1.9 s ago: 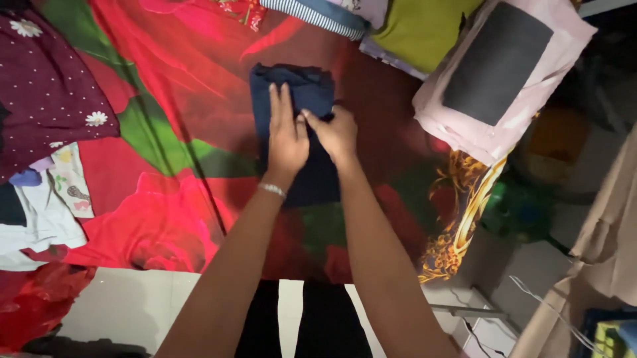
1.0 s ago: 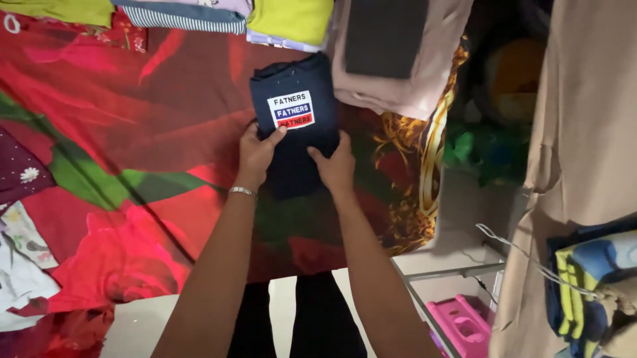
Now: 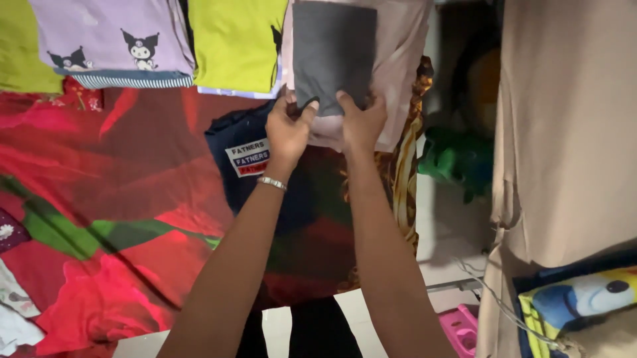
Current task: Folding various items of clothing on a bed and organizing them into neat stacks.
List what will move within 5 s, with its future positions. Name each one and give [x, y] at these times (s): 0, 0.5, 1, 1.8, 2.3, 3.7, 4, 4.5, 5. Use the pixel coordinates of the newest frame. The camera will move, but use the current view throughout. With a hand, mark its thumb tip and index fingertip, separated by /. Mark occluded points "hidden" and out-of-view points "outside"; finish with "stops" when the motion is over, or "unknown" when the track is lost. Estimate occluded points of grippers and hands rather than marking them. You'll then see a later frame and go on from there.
navy shirt with FATHERS print: [261, 169] [261, 169] [261, 169] [321, 129] [348, 67] [357, 32] stops
small dark gray folded garment: [333, 58] [266, 99] [176, 141] [178, 142] [178, 142] [343, 85] [347, 89] stops
lime shorts and red floral clothes bundle: [22, 45] [22, 45] [22, 45] [22, 45] [22, 45] [22, 45] [22, 45] [22, 45] outside
left hand: [316, 101]/[301, 98] [262, 106]/[258, 99] [181, 163]/[143, 161] [315, 158]/[296, 109] [311, 107]/[291, 87] [329, 86]/[314, 56] [269, 91]/[261, 72] [82, 87]/[117, 108] [28, 54]/[60, 82]
right hand: [334, 92]/[364, 89] [283, 145]/[288, 109] [259, 154]/[258, 137] [329, 150]/[352, 104] [359, 99]/[377, 78] [348, 85]/[382, 75] [276, 91]/[276, 78] [132, 111]/[147, 116] [63, 66]/[109, 80]

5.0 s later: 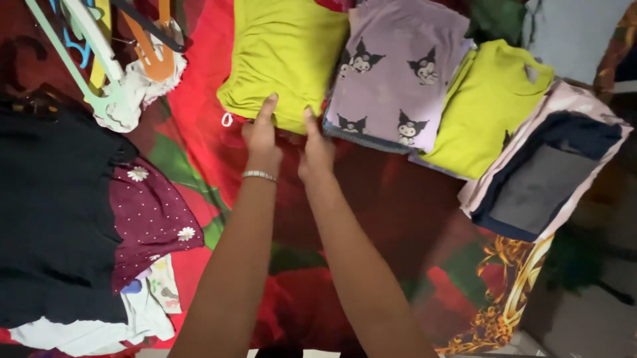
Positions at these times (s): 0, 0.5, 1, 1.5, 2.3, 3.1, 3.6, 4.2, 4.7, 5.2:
lime shorts and red floral clothes bundle: [282, 60] [256, 105] [396, 69] [391, 74] [385, 73] [276, 53] [238, 74] stops
lilac cartoon-print clothes stack: [393, 75] [393, 75] hidden hidden [369, 136] [249, 120] [230, 118] stops
lime shirt on lavender clothes stack: [486, 109] [486, 109] [486, 109] [486, 109] [486, 109] [486, 109] [486, 109] [485, 107] [370, 77] [371, 75]
left hand: [280, 88]/[266, 105] [251, 152]/[241, 132] [374, 123]/[353, 103] [393, 138]/[347, 144] [350, 102]/[331, 99] [244, 93]/[231, 89] [359, 154]/[345, 147] [462, 130]/[433, 111] [355, 92]/[311, 62] [410, 146]/[391, 147]
right hand: [304, 104]/[311, 115] [282, 114]/[283, 105] [426, 101]/[452, 97] [435, 112]/[447, 107] [410, 98]/[412, 101] [299, 89]/[321, 77] [382, 137]/[378, 139] [459, 134]/[463, 137] [366, 108]/[384, 95] [427, 126]/[452, 118]

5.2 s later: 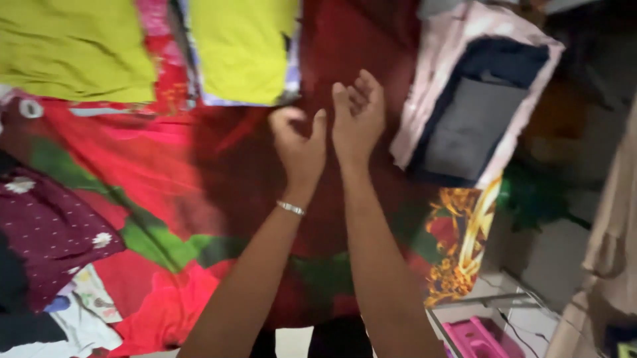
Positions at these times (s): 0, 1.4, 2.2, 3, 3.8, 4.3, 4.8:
navy shirt with FATHERS print: [488, 75] [470, 80] outside outside stops
small dark gray folded garment: [472, 126] [457, 131] [347, 44] stops
pink folded garment: [433, 85] [483, 35] outside [412, 24] stops
light gray folded garment: outside outside outside outside [470, 25] [507, 32] [507, 32]
left hand: [321, 112]/[299, 116] [443, 140]/[416, 111] [324, 63]/[279, 35] [414, 48]/[387, 8] [423, 47]/[388, 12] [445, 145]/[435, 103] unknown
right hand: [337, 87]/[363, 73] [451, 130]/[468, 116] [373, 60]/[415, 33] [433, 40]/[435, 43] [449, 95]/[455, 97] [437, 124]/[442, 120] outside

